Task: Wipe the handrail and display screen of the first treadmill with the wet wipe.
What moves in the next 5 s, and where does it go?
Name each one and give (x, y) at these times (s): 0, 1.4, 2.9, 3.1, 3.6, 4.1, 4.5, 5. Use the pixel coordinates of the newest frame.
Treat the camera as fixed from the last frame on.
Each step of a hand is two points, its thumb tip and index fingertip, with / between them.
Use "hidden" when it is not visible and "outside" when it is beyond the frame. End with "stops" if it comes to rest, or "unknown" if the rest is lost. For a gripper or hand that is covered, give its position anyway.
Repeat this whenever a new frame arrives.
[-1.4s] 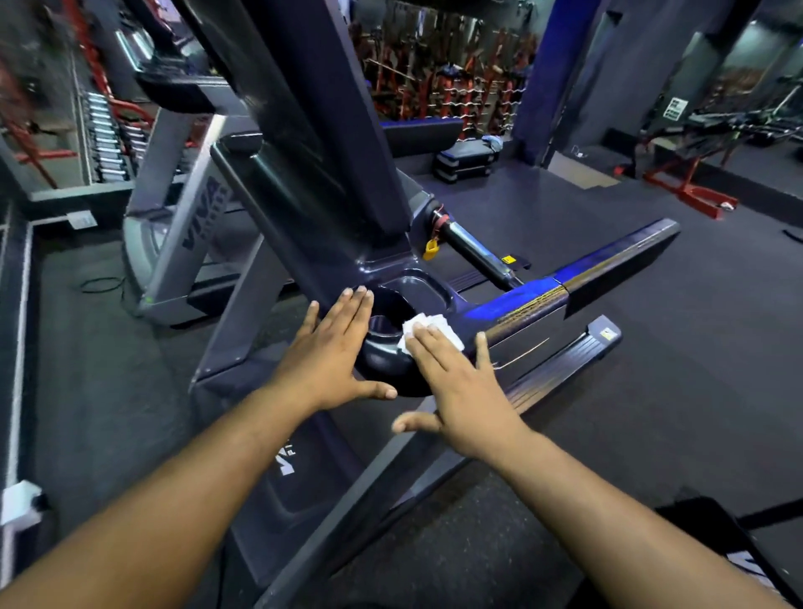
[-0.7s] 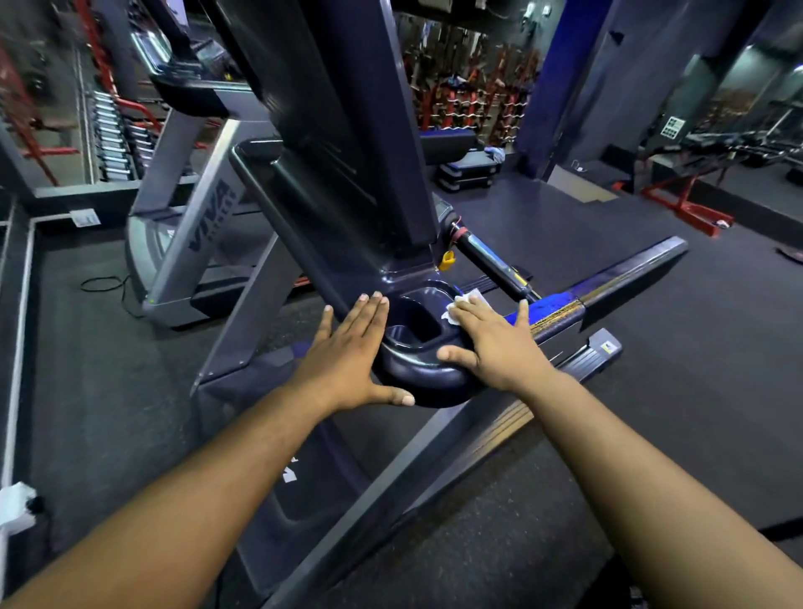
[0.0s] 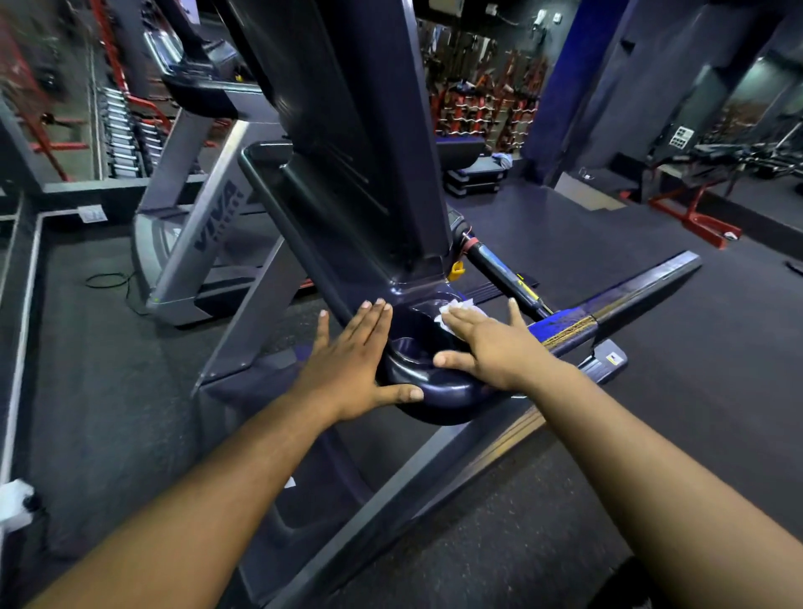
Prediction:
white wet wipe: (457, 315) (381, 343) hidden (436, 326) (462, 310) (472, 294) (533, 335) (563, 338)
left hand: (422, 390)/(386, 302) (398, 390)/(366, 293) (435, 389)/(381, 292) (437, 388)/(381, 292) (438, 389)/(381, 291) (468, 378)/(428, 298) (510, 389)/(475, 308) (513, 405)/(480, 310)
right hand: (433, 355)/(442, 307) (358, 398)/(378, 326) (407, 382)/(448, 374) (443, 398)/(429, 344) (452, 364)/(456, 309) (456, 316)/(459, 284) (507, 406)/(522, 344) (530, 395)/(559, 335)

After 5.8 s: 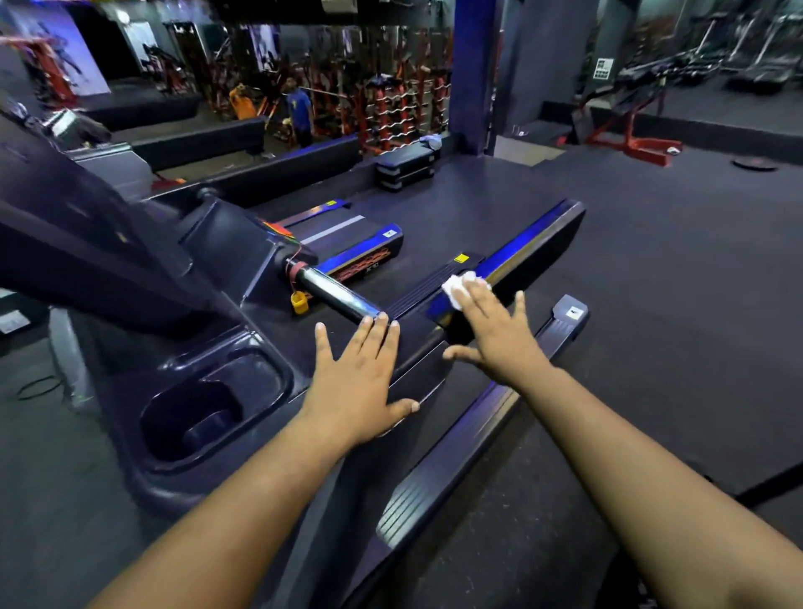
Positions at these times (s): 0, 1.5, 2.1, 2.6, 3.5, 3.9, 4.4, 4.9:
white wet wipe: (464, 289) (492, 313) (534, 326) (526, 278) (514, 269) (536, 266) (542, 227) (565, 210)
left hand: (420, 394)/(393, 314) (482, 329)/(468, 262) (525, 314)/(523, 312) (489, 322)/(471, 269) (498, 323)/(484, 254) (517, 311)/(502, 246) (552, 280)/(521, 229) (566, 265)/(539, 218)
right hand: (440, 347)/(456, 284) (500, 330)/(508, 289) (525, 340)/(528, 314) (535, 293)/(533, 275) (495, 297)/(512, 270) (514, 274)/(530, 266) (536, 256)/(536, 225) (553, 234)/(560, 205)

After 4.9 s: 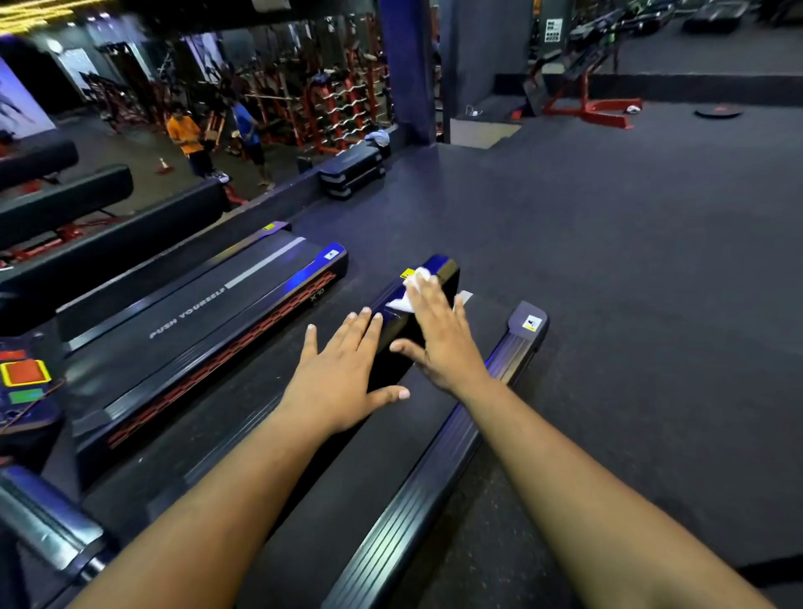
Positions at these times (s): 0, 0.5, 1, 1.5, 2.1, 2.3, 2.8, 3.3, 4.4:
white wet wipe: (413, 291) (456, 306) (404, 369) (388, 394) (400, 356) (387, 397) (343, 418) (303, 491) (586, 388)
left hand: (409, 385)/(375, 310) (427, 364)/(393, 293) (378, 429)/(351, 337) (374, 431)/(349, 342) (338, 486)/(320, 380) (324, 500)/(308, 389) (293, 534)/(283, 416) (241, 595)/(252, 448) (578, 418)/(560, 415)
right hand: (390, 337)/(413, 278) (447, 300)/(438, 306) (378, 389)/(408, 354) (355, 409)/(384, 383) (387, 358)/(415, 348) (367, 399)/(383, 385) (299, 456)/(343, 413) (251, 529)/(299, 481) (586, 370)/(589, 382)

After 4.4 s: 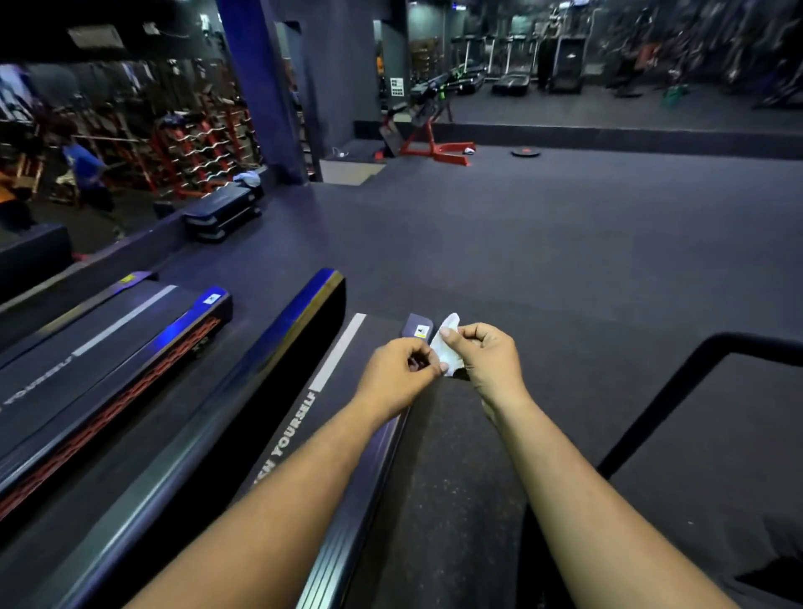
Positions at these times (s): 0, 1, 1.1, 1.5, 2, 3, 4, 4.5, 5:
white wet wipe: (448, 345) (491, 218) (488, 213) (476, 195) (435, 177) (353, 200) (258, 251) (137, 199) (82, 183)
left hand: (447, 368)/(435, 370) (480, 211)/(488, 219) (477, 204)/(484, 211) (473, 177)/(474, 183) (430, 186)/(428, 181) (349, 195)/(347, 196) (255, 249)/(257, 253) (127, 197)/(129, 202) (51, 167)/(48, 164)
right hand: (446, 332)/(450, 341) (503, 227)/(502, 221) (506, 226)/(500, 220) (481, 189)/(483, 184) (438, 157)/(440, 163) (347, 195)/(348, 196) (254, 247)/(260, 254) (110, 182)/(91, 193) (58, 176)/(40, 190)

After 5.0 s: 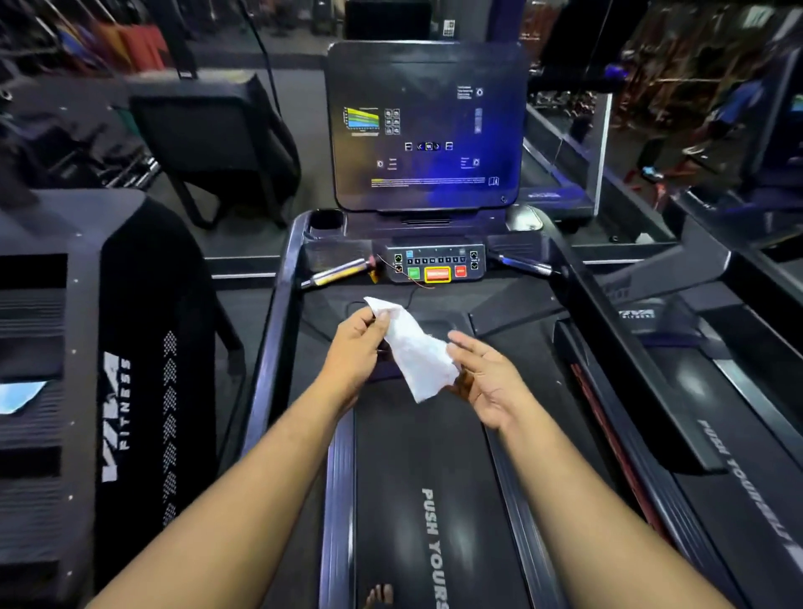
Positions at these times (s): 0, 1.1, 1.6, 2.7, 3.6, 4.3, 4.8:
white wet wipe: (415, 352) (403, 265) (400, 268) (434, 272) (404, 294) (358, 242) (372, 255)
left hand: (386, 315)/(400, 318) (421, 210)/(420, 228) (417, 223)/(416, 228) (389, 264)/(369, 241) (390, 241)/(386, 235) (336, 251)/(345, 232) (361, 255)/(363, 250)
right hand: (448, 348)/(447, 337) (410, 251)/(406, 245) (419, 245)/(409, 249) (461, 261)/(466, 239) (408, 273)/(410, 283) (371, 247)/(363, 234) (384, 237)/(378, 230)

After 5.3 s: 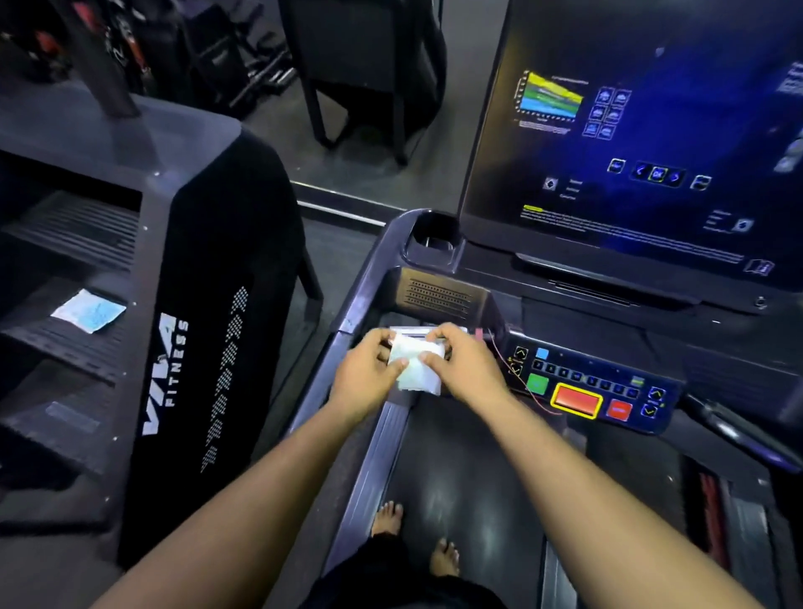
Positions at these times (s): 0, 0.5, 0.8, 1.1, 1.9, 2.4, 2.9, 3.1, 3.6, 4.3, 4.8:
white wet wipe: (418, 362) (396, 337) (406, 337) (412, 335) (434, 335) (455, 337) (410, 337) (397, 332) (407, 333) (432, 339) (453, 335)
left hand: (408, 362)/(398, 340) (377, 360)/(367, 306) stops
right hand: (424, 355)/(428, 341) (412, 345)/(404, 324) (414, 357)/(421, 319) (397, 355)/(417, 319) (415, 373)/(428, 328) (436, 370)/(449, 329) (416, 364)/(419, 328) (400, 357)/(392, 325) (396, 359)/(397, 323) (429, 348)/(425, 326) (422, 361)/(454, 335)

